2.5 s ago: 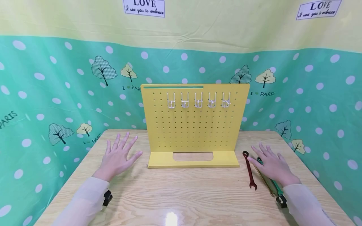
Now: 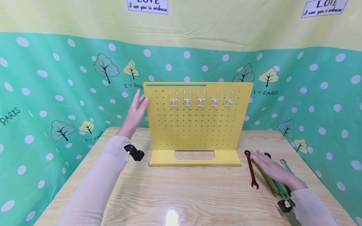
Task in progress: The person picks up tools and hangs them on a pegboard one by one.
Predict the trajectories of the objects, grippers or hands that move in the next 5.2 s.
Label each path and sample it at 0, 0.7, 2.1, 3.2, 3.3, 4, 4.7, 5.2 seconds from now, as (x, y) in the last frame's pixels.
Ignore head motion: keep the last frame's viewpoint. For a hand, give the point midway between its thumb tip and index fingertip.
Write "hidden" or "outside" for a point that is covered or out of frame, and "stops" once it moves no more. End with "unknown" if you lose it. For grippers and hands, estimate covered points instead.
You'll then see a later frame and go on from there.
red wrench: (251, 169) (251, 169) (251, 169) (250, 168) (250, 168) (253, 168) (254, 166) (251, 161)
left hand: (140, 92) (142, 82) (146, 80) stops
right hand: (252, 155) (252, 156) (250, 168) (252, 168) (252, 168) (252, 169) (252, 164) (247, 158)

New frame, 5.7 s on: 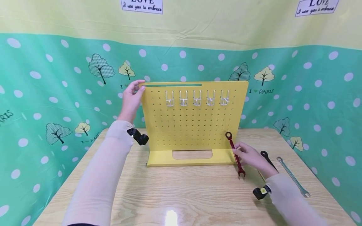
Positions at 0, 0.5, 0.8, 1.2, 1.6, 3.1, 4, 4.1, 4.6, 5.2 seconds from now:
red wrench: (235, 154) (218, 149) (206, 146) (189, 139) (179, 130) (171, 120) (171, 118) stops
right hand: (232, 152) (214, 146) (203, 143) (186, 137) (174, 128) (168, 119) (170, 119) (170, 120) (174, 123) (191, 130)

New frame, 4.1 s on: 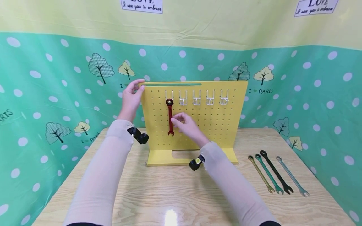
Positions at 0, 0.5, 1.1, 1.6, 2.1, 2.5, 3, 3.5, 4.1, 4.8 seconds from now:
right hand: (170, 119) (174, 122) (191, 129) (208, 136) (227, 145) (242, 152) (254, 161) (257, 168) stops

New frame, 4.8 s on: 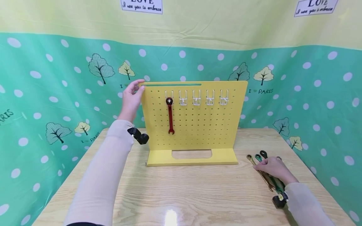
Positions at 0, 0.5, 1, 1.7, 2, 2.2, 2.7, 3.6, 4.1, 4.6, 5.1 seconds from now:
gold wrench: (260, 173) (262, 173) (263, 172) (263, 171) (260, 169) (257, 167) (245, 161) (213, 144) (198, 134) (189, 125) (186, 121)
right hand: (256, 169) (257, 168) (258, 166) (257, 165) (255, 162) (252, 161) (239, 156) (209, 139) (194, 129) (185, 119) (182, 116)

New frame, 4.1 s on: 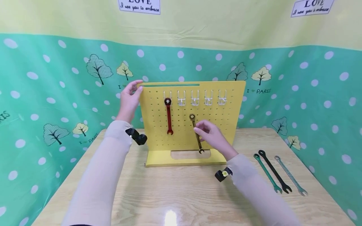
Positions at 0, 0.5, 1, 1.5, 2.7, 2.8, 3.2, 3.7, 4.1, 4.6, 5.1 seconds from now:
gold wrench: (197, 134) (187, 125) (185, 121) (184, 121) (181, 117) stops
right hand: (193, 129) (184, 119) (181, 116) (180, 115) (181, 113) (182, 114) (183, 115) (188, 122) (199, 126) (215, 130) (233, 139)

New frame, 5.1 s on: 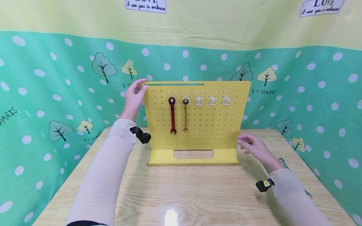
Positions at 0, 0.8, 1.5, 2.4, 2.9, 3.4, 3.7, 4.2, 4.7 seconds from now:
right hand: (237, 140) (265, 157) (269, 167) (268, 170) (268, 171) (268, 171) (268, 170) (269, 168) (270, 167)

